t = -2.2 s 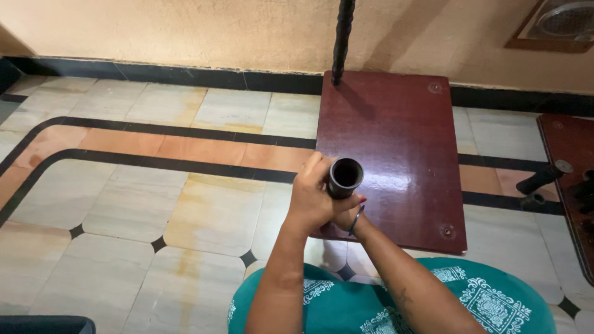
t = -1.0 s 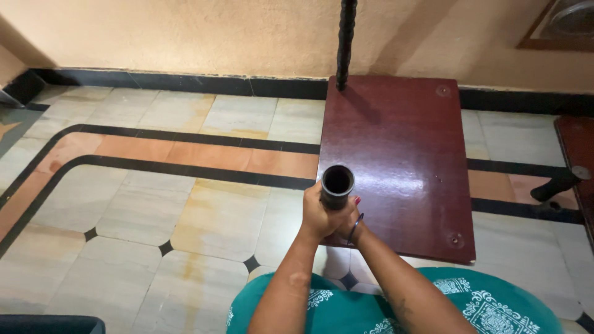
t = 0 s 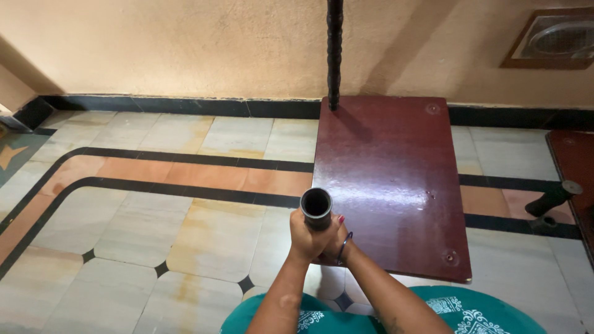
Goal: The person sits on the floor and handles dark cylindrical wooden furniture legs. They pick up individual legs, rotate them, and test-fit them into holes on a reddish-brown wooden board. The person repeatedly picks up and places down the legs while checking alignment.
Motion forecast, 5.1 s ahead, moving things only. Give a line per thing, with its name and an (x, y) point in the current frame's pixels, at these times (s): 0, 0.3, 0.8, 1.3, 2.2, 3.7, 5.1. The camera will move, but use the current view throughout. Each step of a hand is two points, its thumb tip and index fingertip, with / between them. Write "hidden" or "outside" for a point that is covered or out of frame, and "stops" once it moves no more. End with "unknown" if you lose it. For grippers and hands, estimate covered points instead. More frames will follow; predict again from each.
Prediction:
left hand: (342, 218)/(330, 216) (341, 217)/(332, 217) (341, 216)/(331, 217) (342, 217)/(332, 218) (343, 219)/(329, 213) (321, 243)/(318, 203) (324, 239)/(314, 193)
right hand: (306, 224)/(305, 216) (307, 223)/(306, 218) (304, 227)/(305, 213) (309, 223)/(306, 216) (311, 248)/(312, 224) (314, 236)/(314, 219) (307, 240)/(314, 222)

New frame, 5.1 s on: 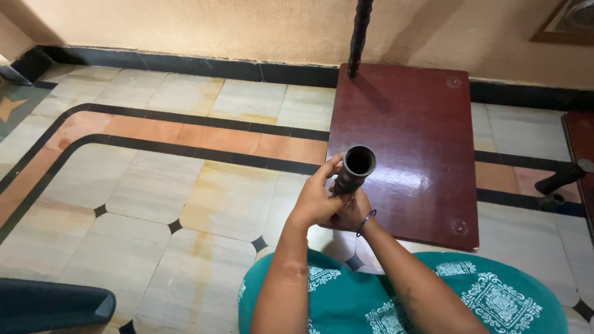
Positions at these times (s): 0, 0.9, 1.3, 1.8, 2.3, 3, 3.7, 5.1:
left hand: (353, 198)/(345, 153) (360, 202)/(345, 159) (360, 197)/(345, 158) (361, 199)/(338, 153) (370, 197)/(347, 161) (357, 197)/(349, 159) (365, 196)/(348, 167) (368, 193)/(348, 169)

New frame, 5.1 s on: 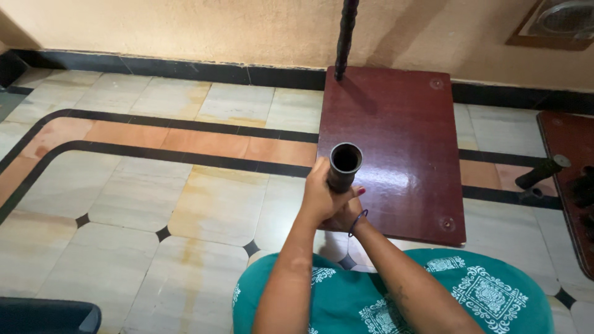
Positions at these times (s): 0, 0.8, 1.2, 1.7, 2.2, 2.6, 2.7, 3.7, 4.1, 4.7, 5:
left hand: (361, 192)/(341, 169) (348, 194)/(340, 164) (355, 196)/(346, 161) (354, 194)/(345, 163) (346, 197)/(342, 164) (358, 197)/(344, 164) (348, 197)/(345, 167) (354, 195)/(343, 169) (350, 198)/(349, 171) (363, 195)/(342, 167) (353, 198)/(345, 160)
right hand: (318, 209)/(318, 191) (323, 199)/(329, 183) (319, 199)/(321, 184) (323, 199)/(329, 180) (321, 204)/(326, 186) (319, 205)/(321, 187) (323, 203)/(328, 187) (321, 202)/(325, 193) (322, 200)/(329, 185) (321, 212)/(322, 199) (323, 202)/(331, 184)

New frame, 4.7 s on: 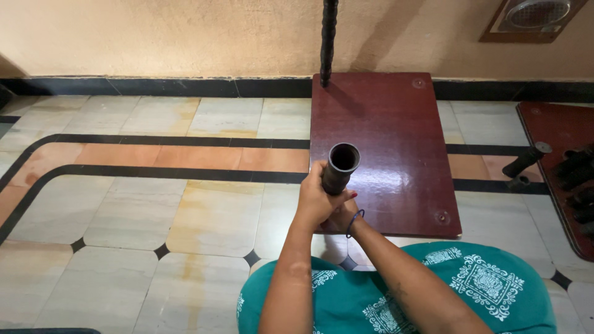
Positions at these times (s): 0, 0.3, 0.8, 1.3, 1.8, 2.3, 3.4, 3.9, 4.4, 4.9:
dark turned furniture leg with hollow end: (336, 180) (338, 177) (336, 177) (336, 179) (338, 179) (337, 178) (334, 187) (323, 189) (349, 172) (342, 177)
left hand: (357, 194)/(334, 168) (347, 197)/(337, 161) (350, 195)/(337, 166) (349, 193)/(343, 166) (338, 196)/(342, 170) (353, 191)/(337, 166) outside/(340, 276) (384, 333)/(355, 267) (336, 201)/(307, 151) (356, 195)/(345, 159)
right hand: (317, 214)/(316, 201) (318, 204)/(325, 186) (319, 201)/(324, 187) (319, 199)/(322, 182) (321, 198)/(322, 183) (317, 201)/(317, 195) (317, 210)/(322, 196) (305, 211)/(309, 194) (326, 199)/(330, 185) (323, 201)/(321, 192)

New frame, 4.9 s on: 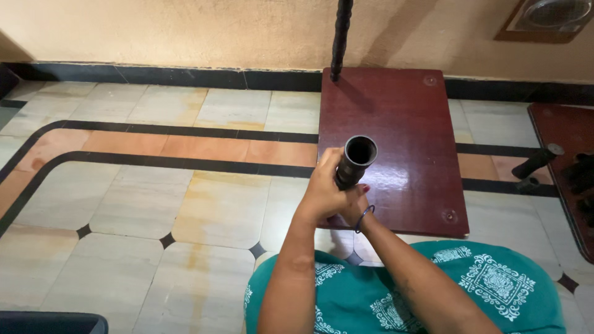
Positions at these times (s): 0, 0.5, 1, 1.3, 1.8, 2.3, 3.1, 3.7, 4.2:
left hand: (363, 190)/(353, 154) (357, 193)/(353, 153) (360, 190)/(353, 150) (365, 182)/(351, 154) (373, 178)/(346, 152) (372, 189)/(351, 151) (357, 187)/(351, 154) (360, 186)/(355, 156) (371, 179)/(348, 155)

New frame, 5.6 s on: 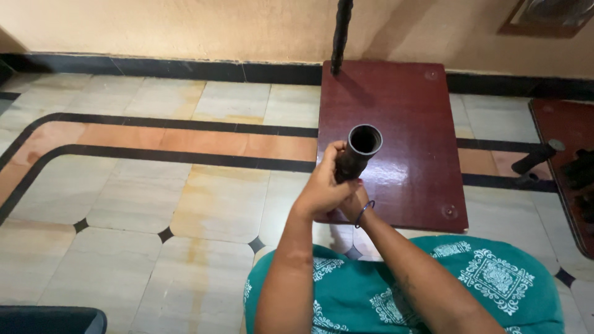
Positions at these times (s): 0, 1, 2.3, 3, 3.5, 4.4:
left hand: (363, 180)/(350, 144) (376, 179)/(347, 151) (371, 174)/(348, 143) (367, 179)/(354, 144) (369, 181)/(353, 149) (350, 185)/(351, 148)

